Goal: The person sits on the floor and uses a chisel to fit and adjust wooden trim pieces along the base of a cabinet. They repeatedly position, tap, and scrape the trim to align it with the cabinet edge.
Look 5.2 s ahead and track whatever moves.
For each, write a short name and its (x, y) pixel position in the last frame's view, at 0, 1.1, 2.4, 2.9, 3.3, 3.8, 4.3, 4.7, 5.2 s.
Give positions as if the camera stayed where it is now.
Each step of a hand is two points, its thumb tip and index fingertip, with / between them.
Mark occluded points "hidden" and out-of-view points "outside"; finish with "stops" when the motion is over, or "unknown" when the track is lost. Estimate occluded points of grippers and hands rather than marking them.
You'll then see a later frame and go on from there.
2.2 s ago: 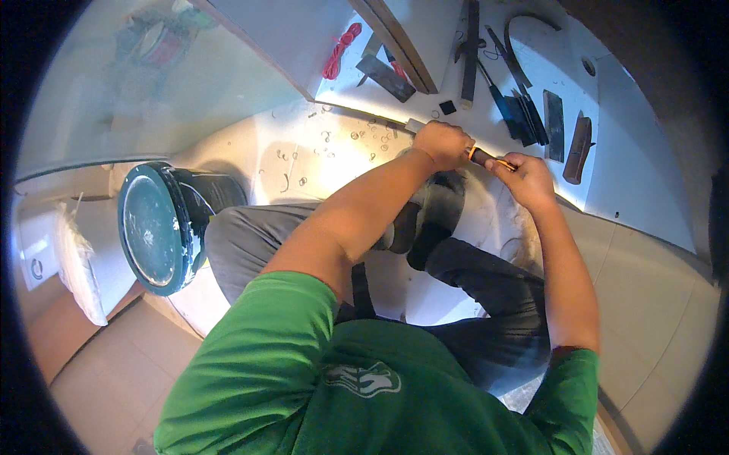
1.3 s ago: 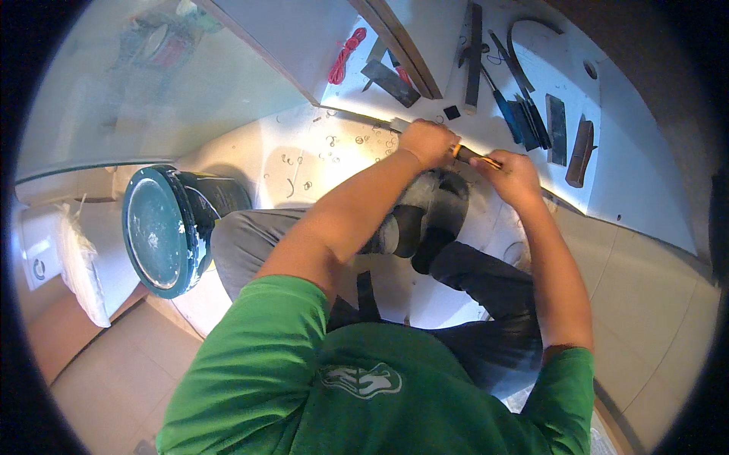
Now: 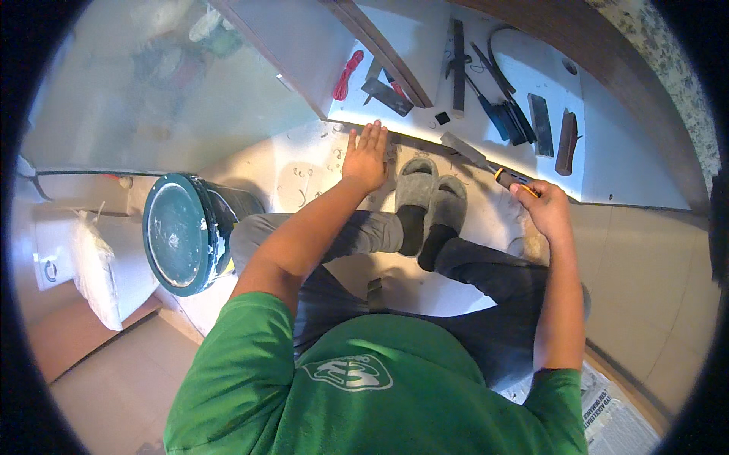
chisel with black and yellow handle: (497, 173) (497, 168) (485, 171) (488, 171) (475, 164) (463, 156) (462, 153) (463, 154) (457, 152)
left hand: (383, 165)/(384, 128) (404, 166)/(417, 133) (360, 152)/(352, 148) (390, 165)/(396, 130) (413, 168)/(417, 138) (454, 158)/(453, 152) (455, 155)/(453, 152) stops
right hand: (512, 188)/(523, 194) (511, 180)/(521, 187) (501, 186)/(513, 192) (503, 187)/(514, 189) (491, 178)/(504, 183) (478, 165)/(495, 172) (479, 161)/(495, 168) (479, 160)/(494, 166) (473, 162)/(488, 164)

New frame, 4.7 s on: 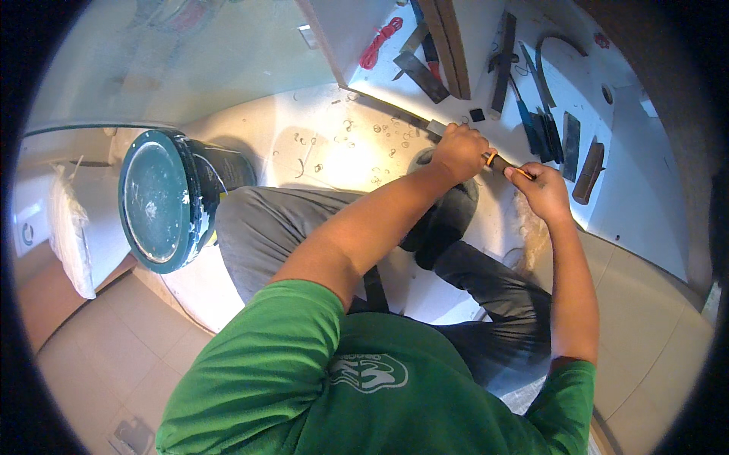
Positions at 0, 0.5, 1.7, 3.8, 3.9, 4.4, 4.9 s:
chisel with black and yellow handle: (489, 158) (483, 154) (472, 150) (543, 213) (539, 209) (554, 195) (574, 257)
left hand: (483, 155)/(479, 150) (483, 152)/(473, 148) (474, 146)/(465, 145) (390, 141)/(394, 115) (397, 135)/(404, 104) (425, 244)/(417, 236) (403, 279)/(385, 269)
right hand: (507, 172)/(518, 180) (500, 172)/(512, 175) (491, 165)/(505, 171) (552, 241)/(549, 254) (551, 236)/(547, 247) (560, 218)/(552, 229) (572, 287)/(556, 293)

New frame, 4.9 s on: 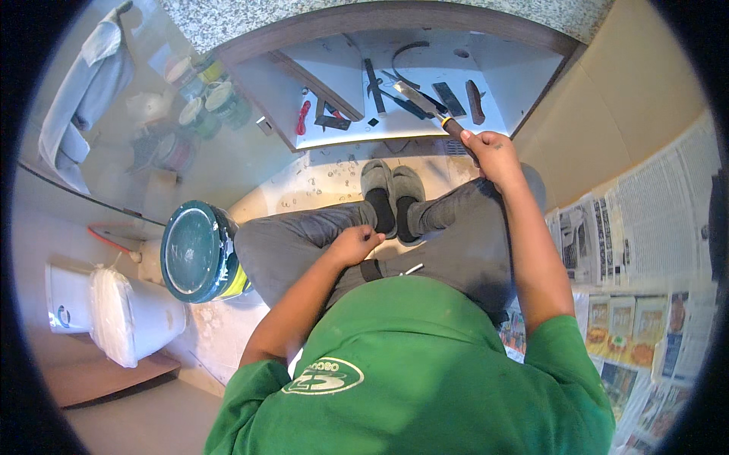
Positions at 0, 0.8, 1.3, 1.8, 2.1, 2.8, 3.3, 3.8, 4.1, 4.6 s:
chisel with black and yellow handle: (444, 119) (475, 103) (493, 103) (461, 95) (459, 104) (472, 108) (479, 108) (485, 110) (481, 107) (488, 104)
left hand: (382, 238)/(369, 244) (386, 243)/(375, 243) (394, 248)/(386, 248) (383, 248)/(376, 249) (385, 250)/(377, 247) (398, 258)/(389, 253) (395, 257)/(385, 255) (399, 259)/(391, 256) (388, 258)/(380, 256) (386, 259)/(379, 256)
right hand: (462, 132)/(472, 154) (496, 122)/(493, 145) (512, 126)/(504, 144) (487, 120)/(480, 138) (485, 129)/(479, 142) (497, 131)/(490, 149) (502, 134)/(493, 151) (507, 137)/(498, 151) (503, 132)/(493, 146) (508, 131)/(498, 148)

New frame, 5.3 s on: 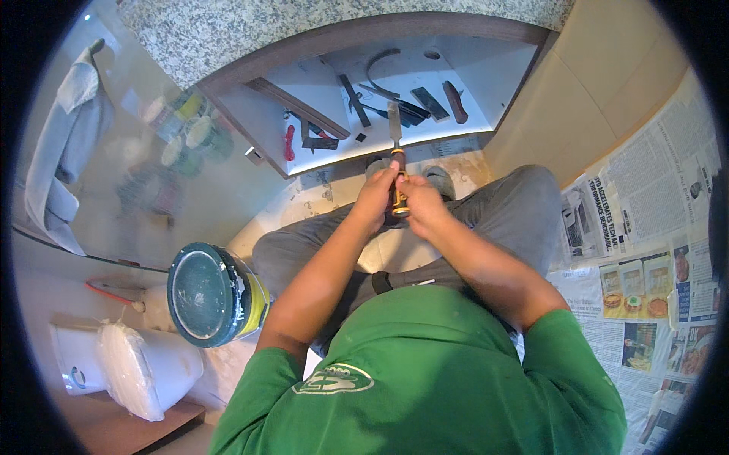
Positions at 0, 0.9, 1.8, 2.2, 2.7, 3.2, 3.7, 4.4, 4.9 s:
chisel with black and yellow handle: (398, 149) (376, 186) (352, 168) (361, 164) (354, 165) (369, 145) (371, 118) stops
left hand: (394, 170)/(401, 178) (372, 207)/(361, 206) (343, 180)/(332, 177) (349, 176)/(340, 172) (344, 178)/(335, 173) (369, 169)/(359, 169) (387, 137)/(372, 137) (383, 139)/(368, 136) (325, 153)/(330, 163)
right hand: (395, 178)/(392, 181) (390, 164)/(382, 169) (373, 160)/(366, 162) (380, 157)/(375, 159) (376, 157)/(369, 161) (374, 139)/(383, 150) (450, 119)/(453, 125) (436, 131)/(438, 131) (435, 131)/(439, 130)

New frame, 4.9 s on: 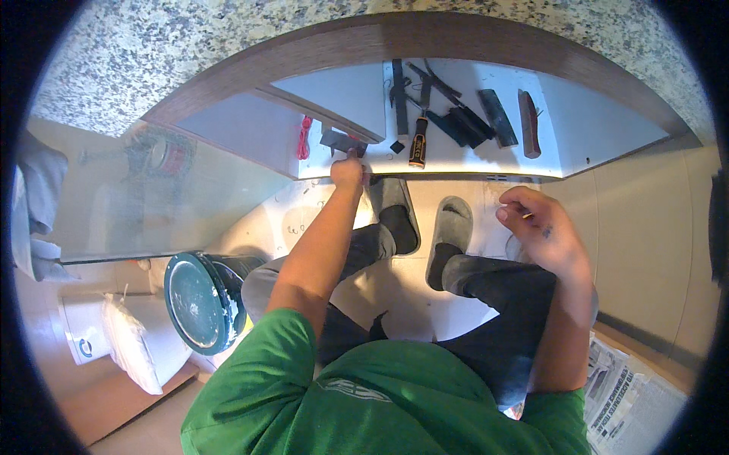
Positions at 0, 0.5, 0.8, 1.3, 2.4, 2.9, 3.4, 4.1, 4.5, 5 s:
flat rectangular metal scraper blade: (343, 143) (338, 147) (355, 171) (417, 203) (433, 189) (427, 185) (427, 186) (429, 182) (424, 184) (433, 180)
left hand: (352, 147)/(357, 160) (343, 153)/(345, 158) (360, 193)/(358, 200) (407, 210)/(400, 214) (415, 212)/(420, 176) (416, 202)/(422, 170) (415, 199)/(424, 169) (417, 193)/(430, 166) (415, 195)/(425, 168) (424, 191)/(434, 165)
right hand: (502, 212)/(507, 207) (493, 214)/(502, 209) (451, 212)/(455, 212) (424, 181)/(416, 184) (436, 176)/(431, 174) (429, 173)/(421, 171) (429, 173)/(419, 171) (433, 170)/(422, 168) (426, 172)/(417, 171) (437, 169)/(426, 168)

